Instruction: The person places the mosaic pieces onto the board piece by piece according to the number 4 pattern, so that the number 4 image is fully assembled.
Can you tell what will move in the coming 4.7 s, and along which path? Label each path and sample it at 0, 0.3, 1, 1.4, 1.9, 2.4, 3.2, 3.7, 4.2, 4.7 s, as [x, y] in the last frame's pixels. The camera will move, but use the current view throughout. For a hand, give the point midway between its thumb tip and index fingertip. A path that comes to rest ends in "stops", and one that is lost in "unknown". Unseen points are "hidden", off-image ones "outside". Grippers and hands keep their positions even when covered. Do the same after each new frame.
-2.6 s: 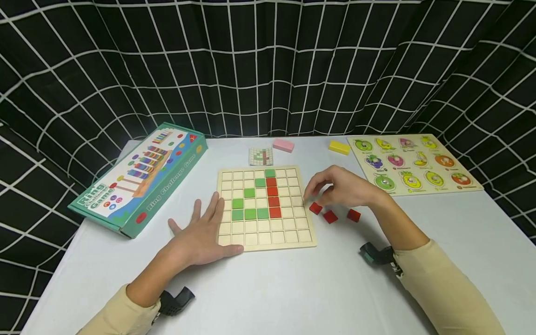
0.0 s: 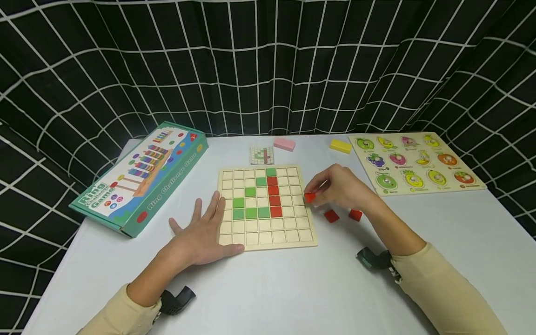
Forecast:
red square mosaic tile: [310, 197] [303, 201] [287, 212] [281, 218] [278, 222] stops
right hand: [315, 199] [309, 203] [293, 215] [289, 222] [285, 226] [283, 227] [284, 221] [301, 209] [324, 205] [333, 213]

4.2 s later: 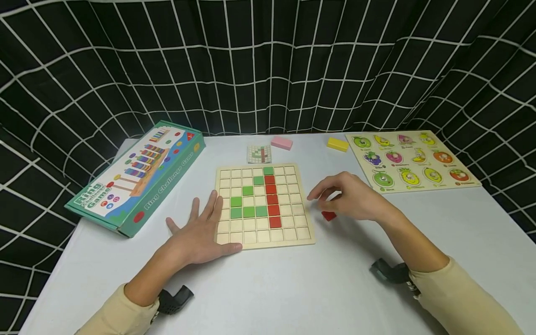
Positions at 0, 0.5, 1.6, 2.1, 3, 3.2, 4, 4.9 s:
red square mosaic tile: [329, 215] [329, 215] [329, 214] [327, 213] [314, 211] [308, 215] [289, 225] [277, 233]
right hand: [321, 204] [330, 211] [334, 215] [334, 216] [320, 214] [314, 217] [296, 228] [286, 236]

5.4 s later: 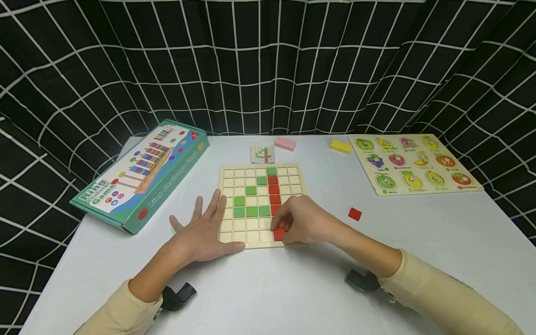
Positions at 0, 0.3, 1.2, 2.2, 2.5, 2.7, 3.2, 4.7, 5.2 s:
red square mosaic tile: [355, 214] [355, 214] [355, 214] [355, 214] [355, 214] [355, 214] [355, 214] [343, 205] [326, 196]
right hand: [288, 236] [287, 236] [300, 222] [349, 206] [359, 205] [361, 207] [361, 215] [348, 208] [331, 199]

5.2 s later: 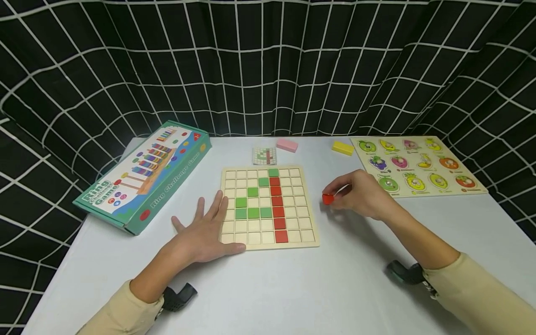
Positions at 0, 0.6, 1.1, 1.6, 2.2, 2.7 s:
red square mosaic tile: [328, 198] [308, 196] [296, 203] [293, 208] [291, 210] hidden
right hand: [333, 201] [313, 199] [301, 205] [299, 211] [296, 213] unknown

